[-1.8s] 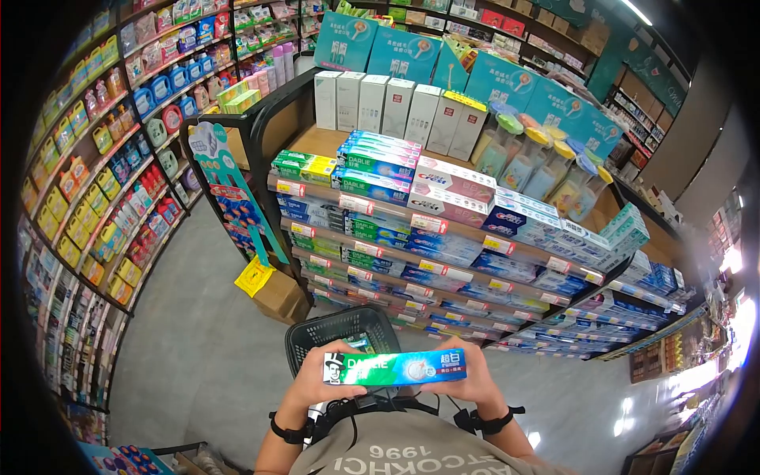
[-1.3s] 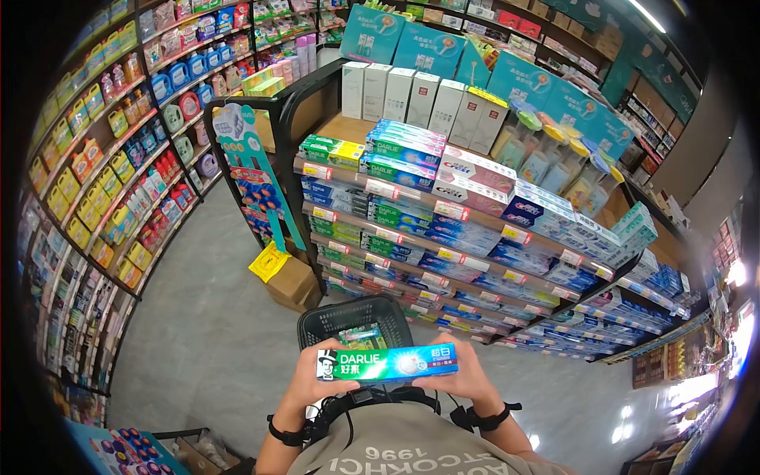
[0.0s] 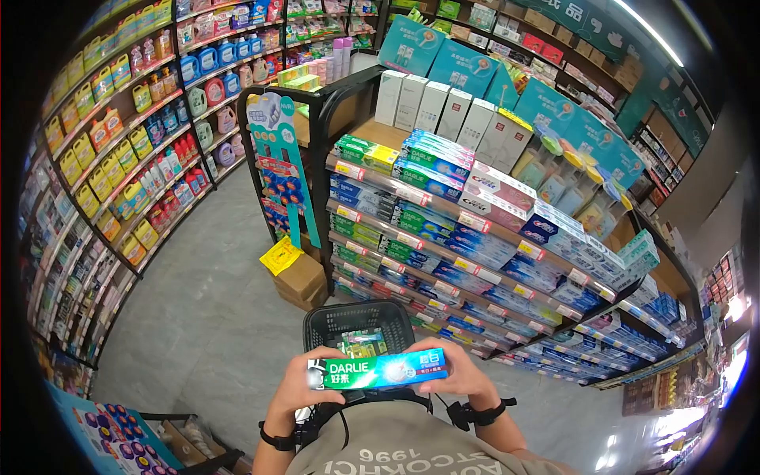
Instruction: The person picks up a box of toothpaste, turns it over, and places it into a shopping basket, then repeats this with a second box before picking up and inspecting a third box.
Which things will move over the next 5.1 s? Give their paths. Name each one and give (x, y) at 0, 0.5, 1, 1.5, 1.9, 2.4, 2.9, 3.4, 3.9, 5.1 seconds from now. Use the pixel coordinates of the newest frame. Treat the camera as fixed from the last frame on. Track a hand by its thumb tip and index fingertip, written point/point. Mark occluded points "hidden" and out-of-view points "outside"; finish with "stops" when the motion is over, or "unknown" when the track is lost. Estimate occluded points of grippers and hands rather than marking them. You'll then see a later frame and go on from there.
left hand: (348, 403)/(343, 359) (342, 384)/(331, 336) (357, 386)/(351, 359) (354, 399)/(351, 342) (361, 390)/(348, 318) (367, 389)/(365, 357) (366, 391)/(363, 358) (365, 391)/(362, 357) (361, 389)/(358, 356) (360, 390)/(356, 360)
right hand: (416, 393)/(408, 354) (411, 383)/(411, 319) (425, 393)/(414, 337) (414, 389)/(424, 302) (413, 388)/(405, 355) (418, 385)/(413, 358) stops

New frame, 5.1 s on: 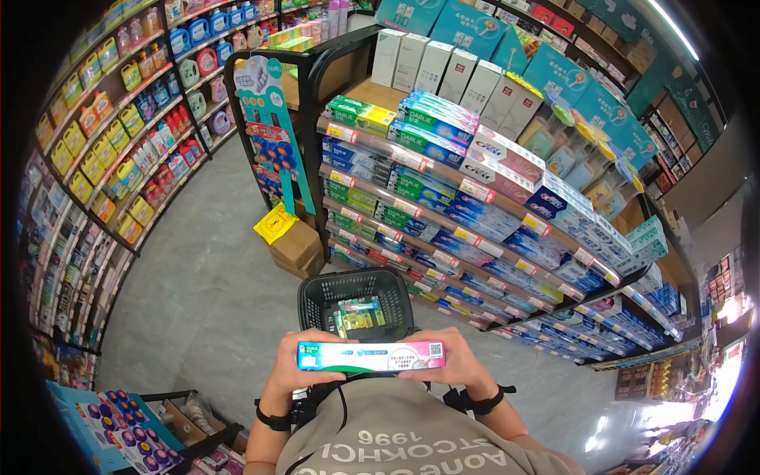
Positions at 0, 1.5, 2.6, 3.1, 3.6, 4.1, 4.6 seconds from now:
green and blue Darlie toothpaste box: (372, 355) (371, 352) (376, 349) (376, 336) (394, 308) (386, 316) (443, 326)
left hand: (345, 378)/(342, 345) (343, 374)/(335, 341) (357, 373)/(354, 342) (359, 379)/(358, 348) (352, 344)/(339, 299) (372, 337)/(339, 273) outside/(282, 450)
right hand: (403, 375)/(400, 348) (400, 373)/(404, 345) (370, 372)/(384, 337) (369, 349)/(379, 318) (440, 300)/(428, 285) (412, 346)/(409, 313) (450, 337)/(428, 309)

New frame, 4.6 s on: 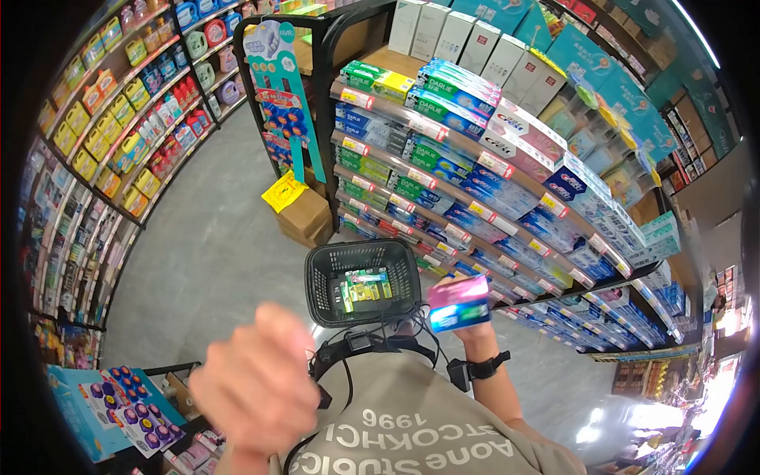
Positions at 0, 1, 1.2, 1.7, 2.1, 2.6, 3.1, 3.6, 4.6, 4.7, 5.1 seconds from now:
green and blue Darlie toothpaste box: (458, 304) (447, 316) (437, 319) (470, 301) (464, 299) (459, 290) (462, 277) (461, 275) stops
left hand: outside/(287, 445) outside outside outside outside outside outside outside outside outside outside
right hand: (466, 316)/(443, 285) (452, 331)/(445, 293) (449, 334)/(441, 295) (463, 322)/(446, 288) (452, 321)/(442, 282) (448, 315)/(438, 285) (445, 309)/(438, 274) stops

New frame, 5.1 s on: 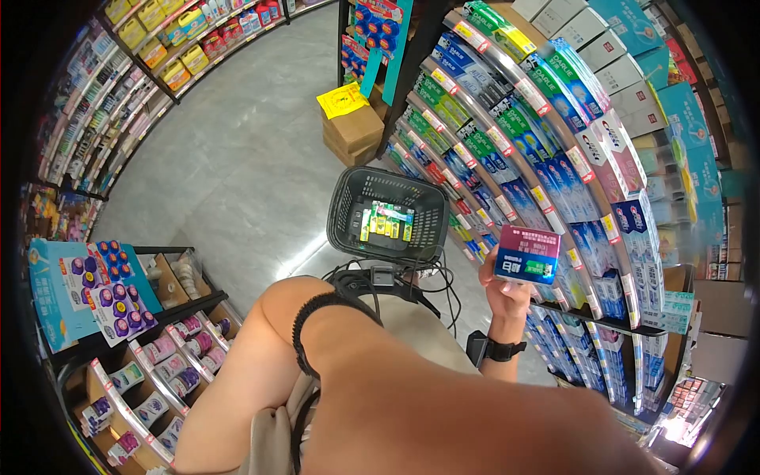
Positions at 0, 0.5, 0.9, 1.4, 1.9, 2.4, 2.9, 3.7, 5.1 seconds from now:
green and blue Darlie toothpaste box: (527, 254) (524, 256) (524, 255) (520, 251) (527, 246) (509, 230) (475, 231) (475, 213) (374, 239)
left hand: outside outside outside outside outside (525, 426)/(436, 436) (337, 117)/(334, 143) (320, 185)/(317, 196) (327, 273)/(329, 271)
right hand: (503, 284)/(503, 243) (502, 287)/(500, 249) (501, 284)/(503, 246) (495, 286)/(505, 235) (505, 286)/(510, 240) (507, 289)/(512, 249) (510, 289)/(514, 253) (515, 241)/(503, 240) (386, 220)/(383, 231)

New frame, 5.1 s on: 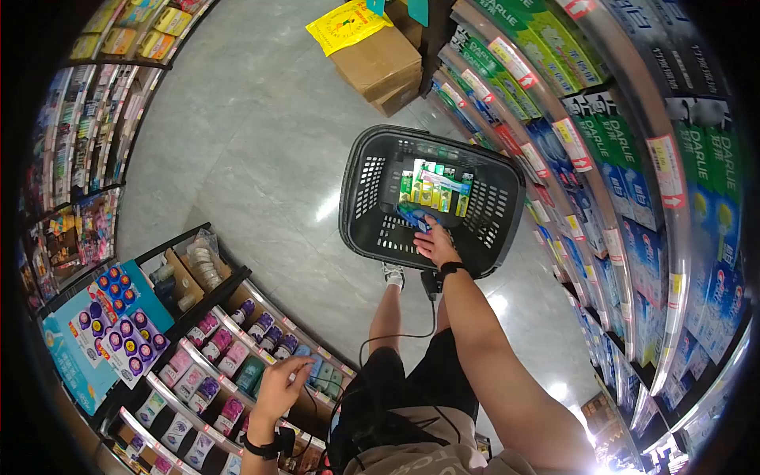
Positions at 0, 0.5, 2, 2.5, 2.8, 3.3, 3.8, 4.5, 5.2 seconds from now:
green and blue Darlie toothpaste box: (414, 217) (389, 205) stops
green and blue Darlie toothpaste box: hidden hidden hidden hidden hidden (648, 448) outside outside outside
left hand: (306, 369)/(311, 361) (294, 383)/(299, 374) (240, 451)/(237, 429) outside/(242, 457) outside/(221, 457) outside unknown
right hand: (425, 216)/(421, 228) (437, 253)/(437, 265) unknown

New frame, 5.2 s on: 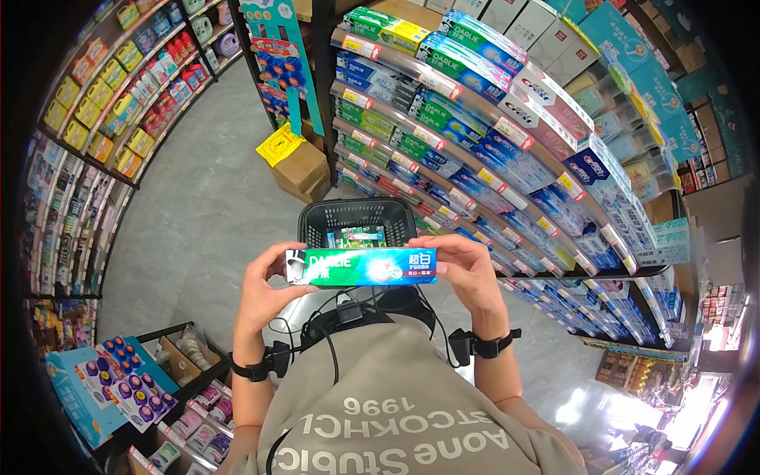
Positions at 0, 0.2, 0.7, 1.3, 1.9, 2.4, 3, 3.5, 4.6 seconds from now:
right hand: (434, 269)/(424, 243) (438, 276)/(427, 239) (429, 277)/(421, 233) (428, 280)/(415, 230) (434, 278)/(422, 234) (430, 276)/(419, 233) (431, 276)/(424, 226) (431, 278)/(424, 228) (437, 285)/(430, 239)

